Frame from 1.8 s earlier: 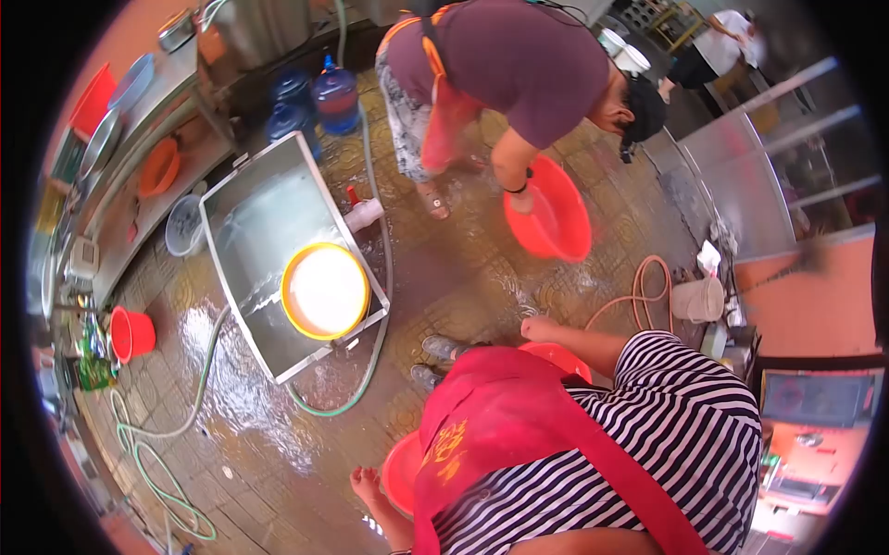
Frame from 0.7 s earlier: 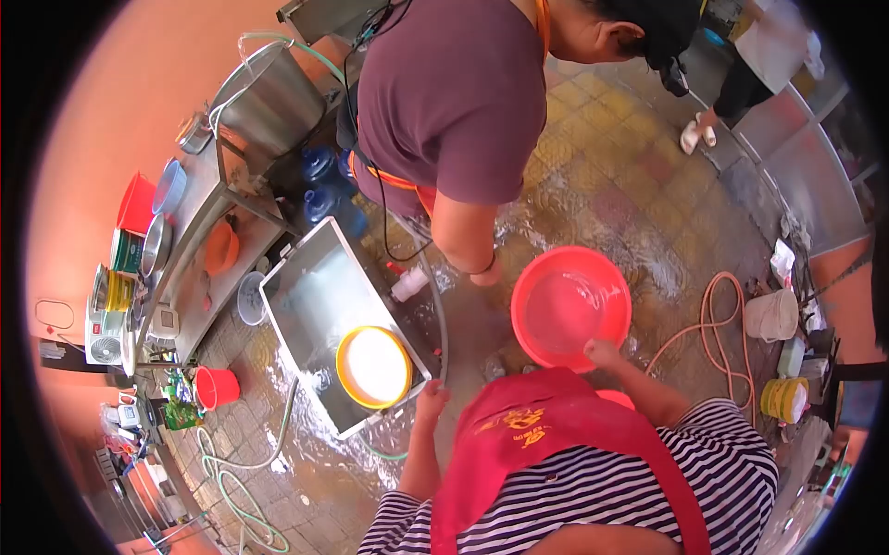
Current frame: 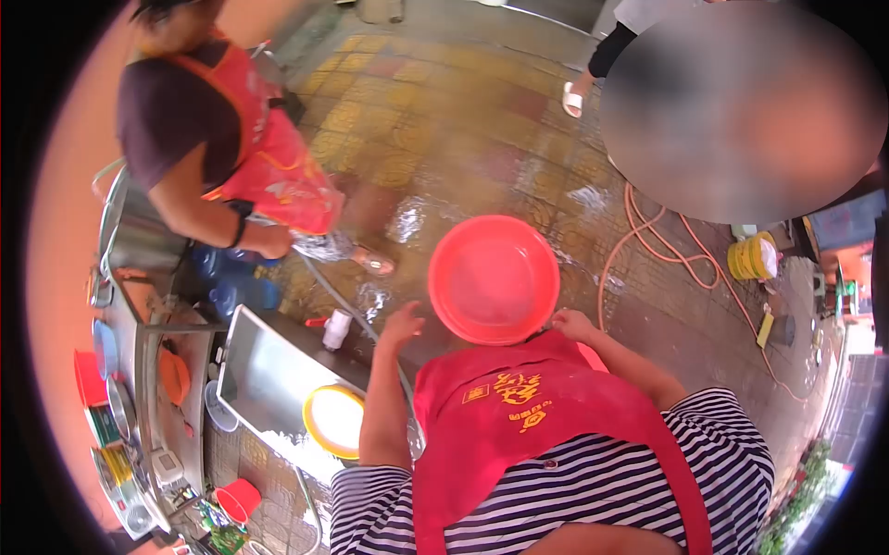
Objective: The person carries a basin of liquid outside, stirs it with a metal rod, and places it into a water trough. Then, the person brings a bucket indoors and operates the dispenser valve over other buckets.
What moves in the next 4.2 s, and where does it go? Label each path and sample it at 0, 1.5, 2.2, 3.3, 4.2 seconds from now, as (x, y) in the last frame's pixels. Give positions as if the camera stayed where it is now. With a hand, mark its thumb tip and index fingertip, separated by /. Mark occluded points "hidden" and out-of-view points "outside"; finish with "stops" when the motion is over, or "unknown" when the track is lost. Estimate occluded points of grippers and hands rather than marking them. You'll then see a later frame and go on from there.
left hand: (415, 324)/(413, 310) (518, 353)/(508, 357) (551, 130)/(547, 133) outside outside
right hand: (554, 323)/(555, 320) (613, 205)/(612, 208) (637, 111)/(637, 115) (617, 19)/(617, 21) outside

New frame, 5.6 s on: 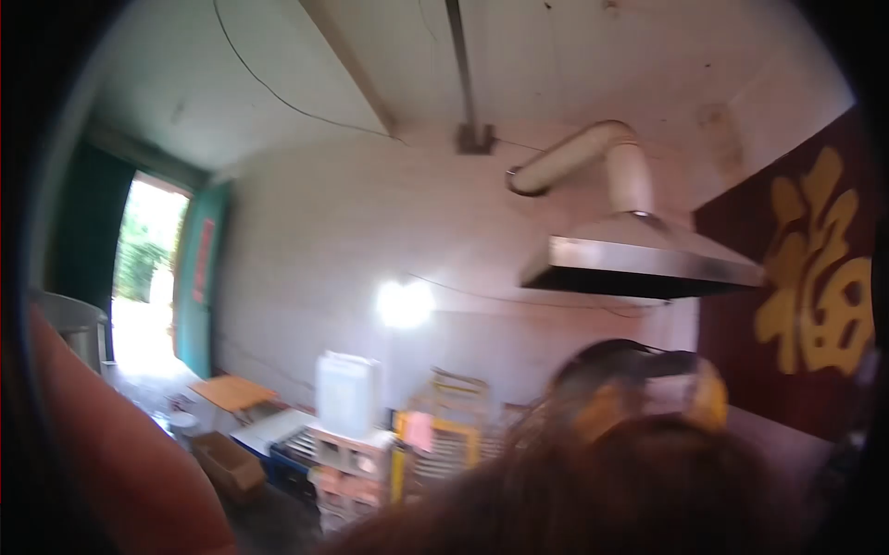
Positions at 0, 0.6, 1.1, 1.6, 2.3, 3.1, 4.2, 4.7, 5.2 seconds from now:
right hand: outside (397, 548)/(400, 550) (343, 526)/(347, 527) (296, 499)/(297, 501) (272, 499)/(273, 501) (291, 545)/(290, 547) outside unknown

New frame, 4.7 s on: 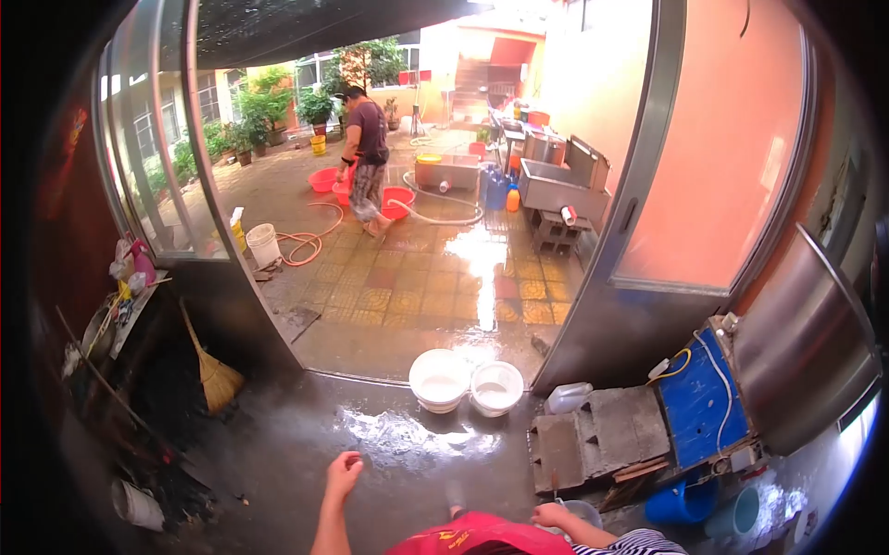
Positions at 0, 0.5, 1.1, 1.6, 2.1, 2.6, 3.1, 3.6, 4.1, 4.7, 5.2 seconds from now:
left hand: (359, 464)/(356, 455) (328, 379)/(326, 373) (323, 271)/(323, 269) (348, 235)/(348, 236) (383, 218)/(381, 221) (430, 179)/(429, 181) (453, 160)/(451, 161) (497, 128)/(497, 128) (510, 132)/(510, 130) (515, 132)/(514, 130) unknown
right hand: (531, 519)/(536, 517) (461, 397)/(464, 399) (416, 318)/(420, 322) (439, 270)/(443, 275) (454, 219)/(457, 222) (472, 183)/(474, 186) (498, 158)/(500, 160) (520, 130)/(520, 128) (525, 125)/(525, 123) (534, 117)/(535, 114) (534, 117)/(535, 115)

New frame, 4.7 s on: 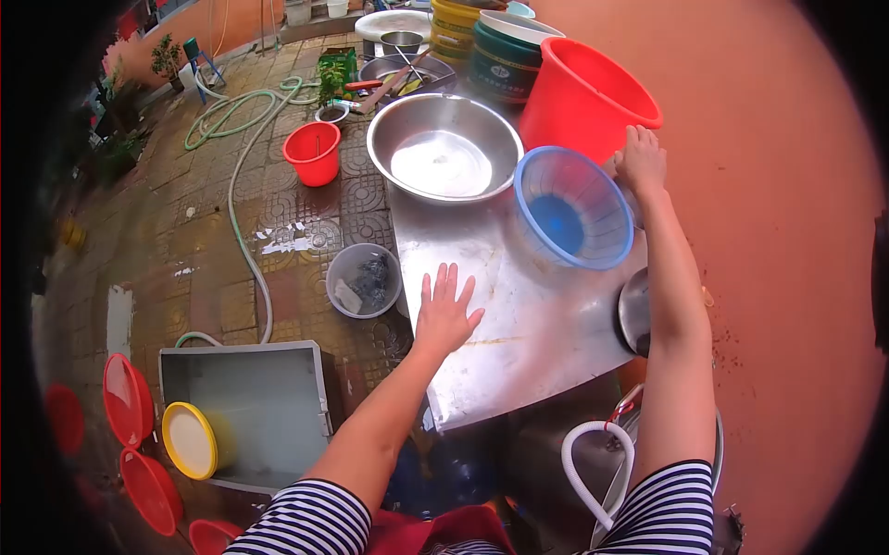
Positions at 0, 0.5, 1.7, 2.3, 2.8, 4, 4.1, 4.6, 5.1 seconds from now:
large red plastic bucket: (585, 105) (585, 99) (731, 465) hidden hidden hidden hidden hidden hidden
right hand: (622, 152)/(633, 130) (608, 123)/(609, 109) unknown

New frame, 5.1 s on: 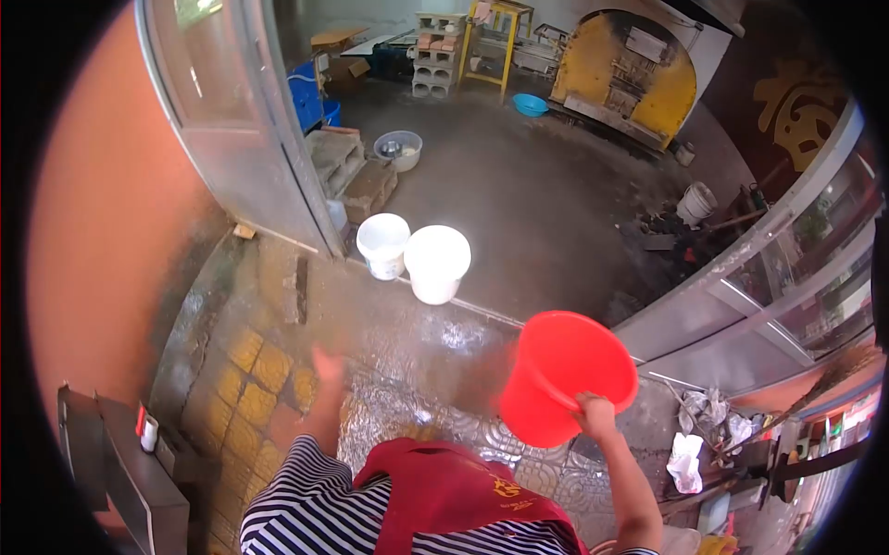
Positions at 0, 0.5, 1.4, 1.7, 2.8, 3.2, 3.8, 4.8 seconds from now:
large red plastic bucket: (565, 377) (601, 203) (558, 69) (539, 53) (421, 49) (411, 76) (416, 55) (410, 75)
left hand: (336, 353)/(319, 346) (398, 301)/(383, 305) (456, 123)/(447, 126) (446, 123)/(438, 126) (420, 56)/(417, 63) (378, 13)/(367, 13) (371, 49)/(370, 54) (407, 80)/(407, 81)
right hand: (572, 412)/(578, 402) (613, 246)/(611, 239) (566, 64)/(568, 60) (544, 54)/(546, 51) (449, 49)/(447, 48) (416, 64)/(414, 66) (430, 53)/(425, 52) (517, 4)/(520, 6)

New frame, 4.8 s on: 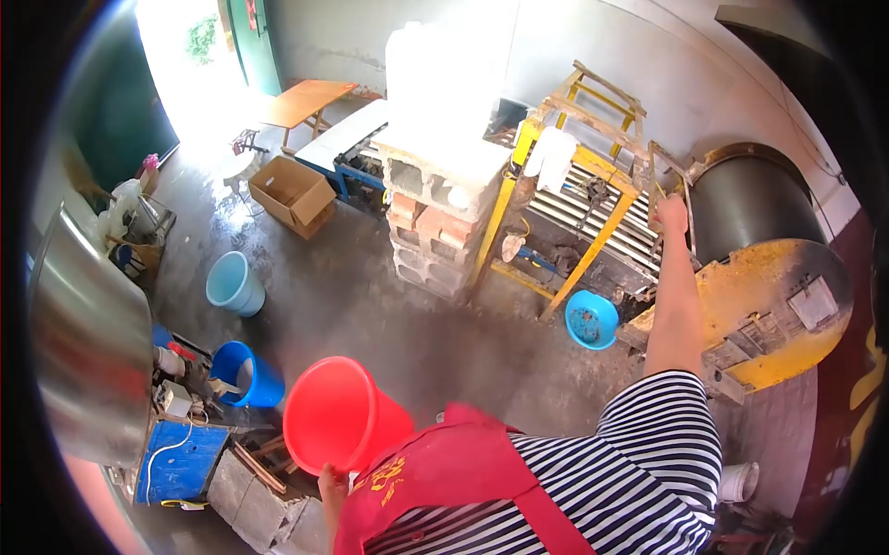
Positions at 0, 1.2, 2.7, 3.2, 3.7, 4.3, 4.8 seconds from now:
large red plastic bucket: (344, 419) (333, 385) (265, 289) (240, 258) (222, 267) (254, 300) (249, 315)
left hand: (333, 465)/(333, 464) (331, 428)/(329, 426) (260, 327)/(259, 330) (244, 290)/(242, 295) (231, 295)/(230, 300) (269, 310)/(270, 323) (280, 317)/(284, 327)
right hand: (658, 200)/(661, 203) (650, 193)/(646, 181) (287, 253)/(287, 254) (249, 220)/(252, 213) (221, 229)/(222, 230) (250, 270)/(251, 271) (253, 288)/(257, 285)

